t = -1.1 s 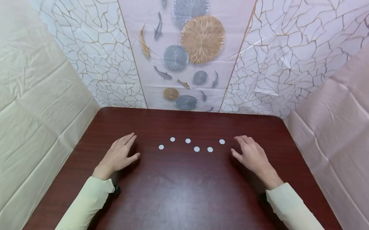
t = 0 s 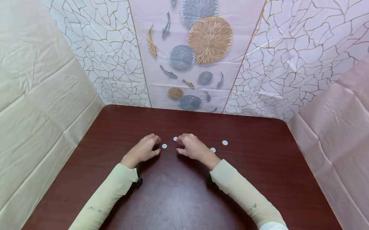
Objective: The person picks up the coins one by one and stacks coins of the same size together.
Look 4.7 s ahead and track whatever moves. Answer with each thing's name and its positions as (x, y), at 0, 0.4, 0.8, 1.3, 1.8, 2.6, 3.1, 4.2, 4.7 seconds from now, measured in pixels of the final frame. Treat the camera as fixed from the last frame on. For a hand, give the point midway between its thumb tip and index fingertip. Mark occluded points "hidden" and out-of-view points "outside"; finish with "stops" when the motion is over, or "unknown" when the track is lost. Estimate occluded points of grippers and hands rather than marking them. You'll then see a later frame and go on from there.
small silver coin: (164, 146) (164, 146) (164, 146) (165, 147) (164, 147) (166, 154) (169, 160) stops
left hand: (164, 146) (165, 146) (166, 147) (167, 147) (166, 148) (169, 155) (171, 161) stops
right hand: (181, 145) (173, 146) (171, 146) (171, 147) (171, 148) (174, 157) (176, 163) (180, 139) (179, 138)

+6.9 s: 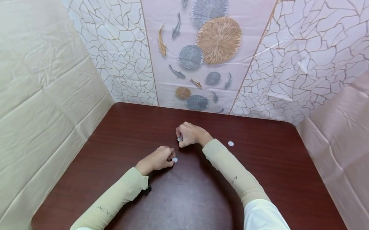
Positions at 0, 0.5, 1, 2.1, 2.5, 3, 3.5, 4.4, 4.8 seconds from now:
small silver coin: (180, 139) (182, 143) (180, 150) (176, 158) stops
right hand: (184, 140) (186, 144) (185, 151) (181, 159) stops

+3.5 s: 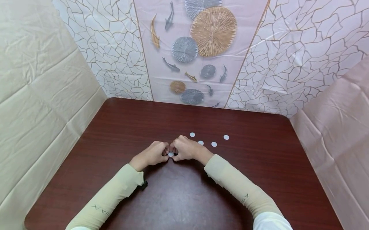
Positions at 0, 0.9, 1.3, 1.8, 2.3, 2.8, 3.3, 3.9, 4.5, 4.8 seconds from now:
right hand: (176, 155) (176, 155) (176, 155) (177, 155) (188, 145) (203, 140) (204, 142) (206, 144) (206, 144) (209, 145)

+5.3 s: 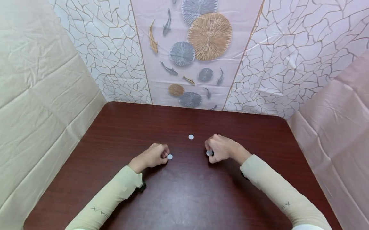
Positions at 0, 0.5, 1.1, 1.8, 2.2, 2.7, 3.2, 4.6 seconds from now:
large silver coin: (209, 153) (215, 159) (224, 161) stops
left hand: (172, 156) (172, 156) (172, 156) (171, 157) (176, 153) (198, 147) (211, 145) (218, 146)
right hand: (214, 153) (220, 159) (228, 160) stops

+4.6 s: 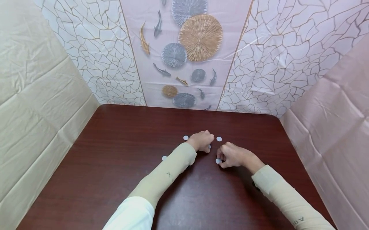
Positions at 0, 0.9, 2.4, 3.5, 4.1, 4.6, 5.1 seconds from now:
large silver coin: (209, 147) hidden (216, 159) stops
left hand: (212, 146) (213, 148) (218, 159) stops

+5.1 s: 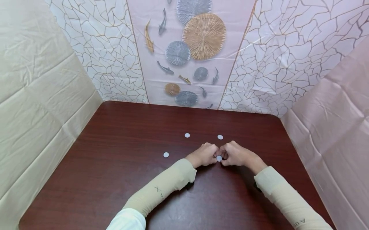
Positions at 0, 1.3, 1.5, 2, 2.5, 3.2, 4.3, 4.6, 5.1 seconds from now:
left hand: (220, 158) (219, 157) (219, 157) (218, 157) (211, 145) (192, 133) (192, 135) stops

